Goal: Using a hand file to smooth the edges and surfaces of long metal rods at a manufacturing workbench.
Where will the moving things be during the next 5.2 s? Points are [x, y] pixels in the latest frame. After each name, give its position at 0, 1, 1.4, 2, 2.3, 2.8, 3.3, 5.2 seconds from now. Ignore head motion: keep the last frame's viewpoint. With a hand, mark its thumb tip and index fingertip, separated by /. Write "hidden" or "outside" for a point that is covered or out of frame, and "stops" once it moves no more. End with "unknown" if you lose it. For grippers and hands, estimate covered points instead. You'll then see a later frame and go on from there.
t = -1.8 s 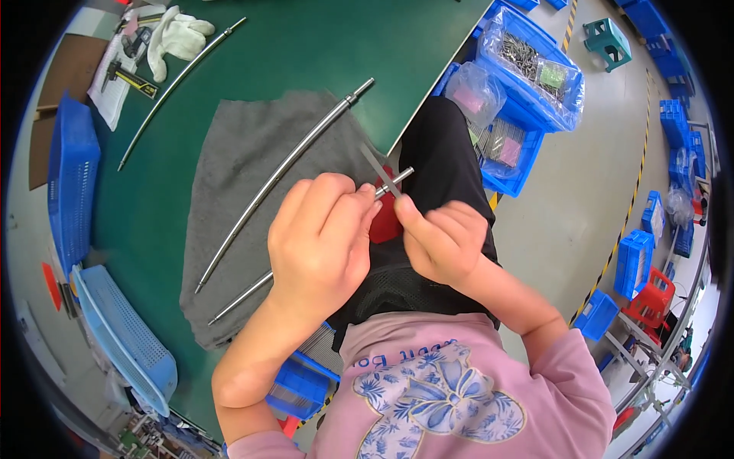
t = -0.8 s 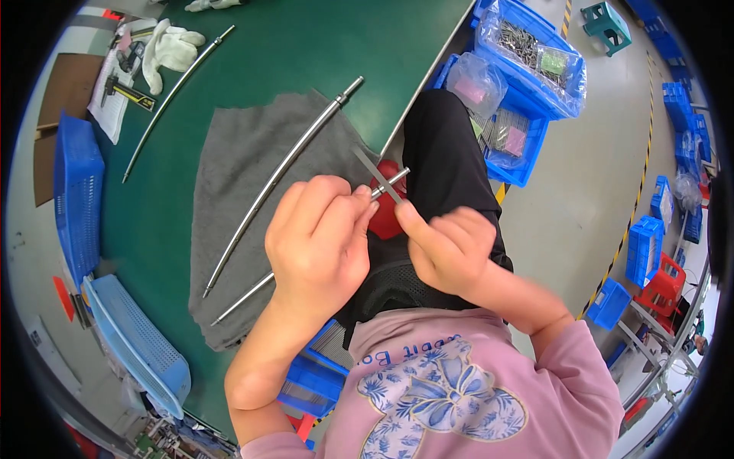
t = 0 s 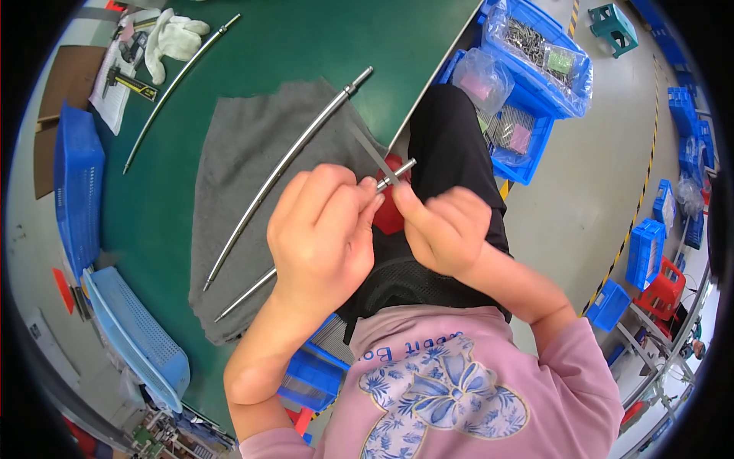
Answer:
flat metal hand file: [382, 164] [427, 171] [407, 197] [391, 173] [391, 173] [420, 211] [382, 158] [441, 236]
right hand: [415, 210]/[400, 191] [438, 218]/[437, 190] [437, 239]/[422, 210] [429, 231]/[409, 199] [436, 232]/[413, 201] [455, 247]/[427, 215] [432, 234]/[407, 196] [465, 262]/[451, 250]

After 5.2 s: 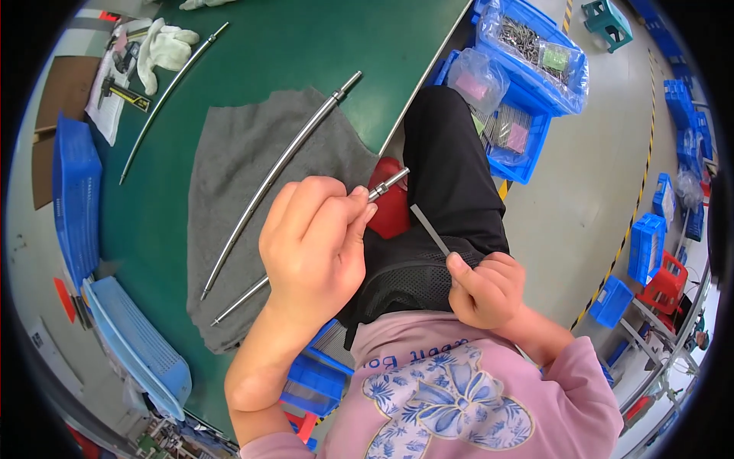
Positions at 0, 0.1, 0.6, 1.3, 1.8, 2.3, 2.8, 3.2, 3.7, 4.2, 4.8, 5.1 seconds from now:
flat metal hand file: [438, 241] [432, 240] [466, 163] [429, 123] [431, 118] [444, 107] [437, 113] [440, 115] [425, 123] [429, 135] [397, 185] [389, 180]
left hand: [364, 205]/[356, 207] [364, 206]/[357, 206] [365, 211]/[359, 211] [373, 214]/[366, 213] [372, 217]/[367, 207] [375, 216]/[371, 205] [377, 218]/[372, 204] [375, 216]/[371, 205] [371, 220]/[370, 205] [366, 214]/[367, 195] [361, 200]/[358, 188] [364, 195]/[361, 189]
right hand: [464, 267]/[449, 255] [460, 266]/[445, 254] [458, 229]/[457, 191] [415, 190]/[420, 174] [417, 190]/[420, 170] [428, 184]/[436, 172] [416, 190]/[433, 177] [434, 185]/[435, 169] [412, 193]/[419, 173] [420, 186]/[417, 167] [444, 243]/[422, 199] [437, 244]/[410, 203]

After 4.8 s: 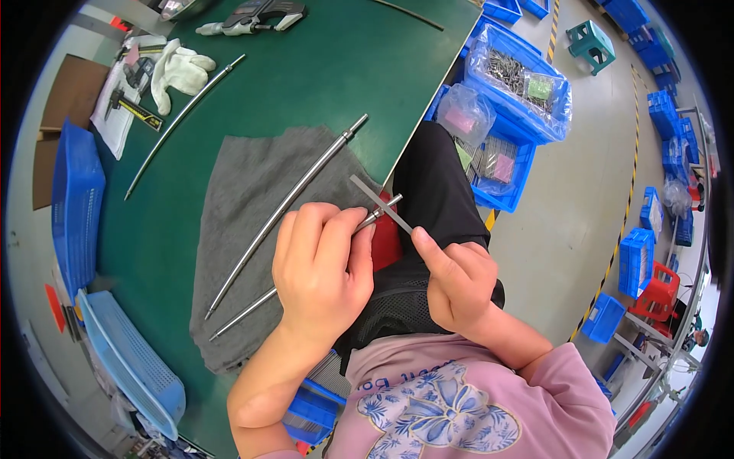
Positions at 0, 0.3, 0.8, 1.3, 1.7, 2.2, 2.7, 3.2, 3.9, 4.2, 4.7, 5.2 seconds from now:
flat metal hand file: [393, 215] [387, 211] [398, 221] [373, 190] [395, 226] [378, 199] [370, 190] [389, 211] [377, 197] [378, 204] [363, 185] [375, 198]
left hand: [361, 228]/[360, 217] [364, 224]/[363, 218] [367, 222]/[363, 228] stops
right hand: [436, 267]/[416, 227] [430, 269]/[406, 231] [431, 270]/[405, 237] [427, 253]/[396, 222] [422, 265]/[400, 238] [414, 247]/[395, 229] [406, 236]/[391, 223] [420, 248]/[398, 229] [415, 243]/[392, 223] [411, 243]/[392, 227] [410, 235]/[389, 221] [429, 255]/[401, 228]

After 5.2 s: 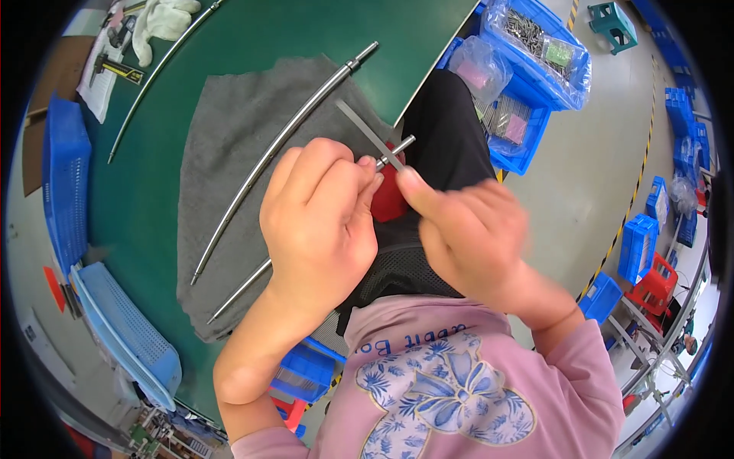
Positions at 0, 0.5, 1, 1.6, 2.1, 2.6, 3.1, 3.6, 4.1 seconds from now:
long pointed steel rod: [265, 265] [264, 266] [260, 268] [257, 269] [258, 267] [258, 267] [256, 271] [131, 315] [250, 250]
flat metal hand file: [381, 146] [403, 182] [394, 176] [445, 170] [461, 107] [467, 112] [450, 103] [352, 183] [397, 130]
left hand: [369, 178]/[363, 182] [369, 180]/[358, 187] [366, 177]/[354, 184] [364, 186]/[355, 185] [364, 188]/[357, 189] [368, 190]/[364, 192] [361, 193]/[359, 188] unknown
right hand: [440, 214]/[411, 181] [431, 212]/[411, 193] [427, 200]/[412, 195] [439, 222]/[449, 181] [401, 167]/[421, 145] [444, 149]/[441, 165] [404, 165]/[406, 152] [336, 277]/[330, 252] [371, 202]/[375, 199]

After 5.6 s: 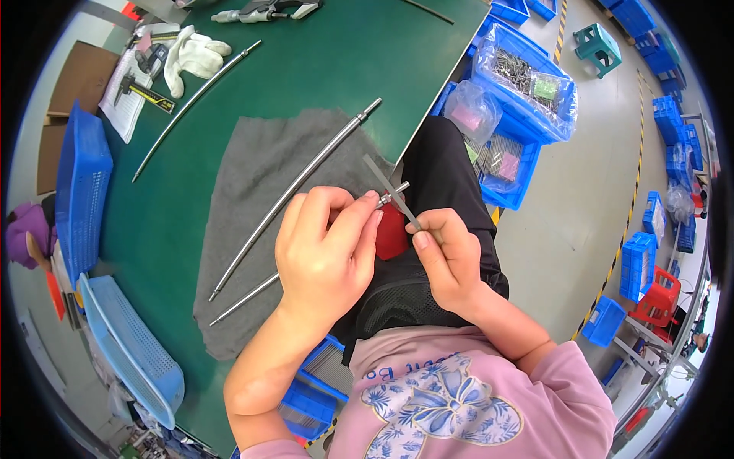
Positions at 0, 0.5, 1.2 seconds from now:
flat metal hand file: [396, 196] [386, 195] [380, 189]
left hand: [370, 214]/[371, 198] [368, 212]/[366, 207] [368, 211]/[362, 216]
right hand: [415, 233]/[414, 229] [408, 235]/[403, 208] [423, 234]/[404, 211]

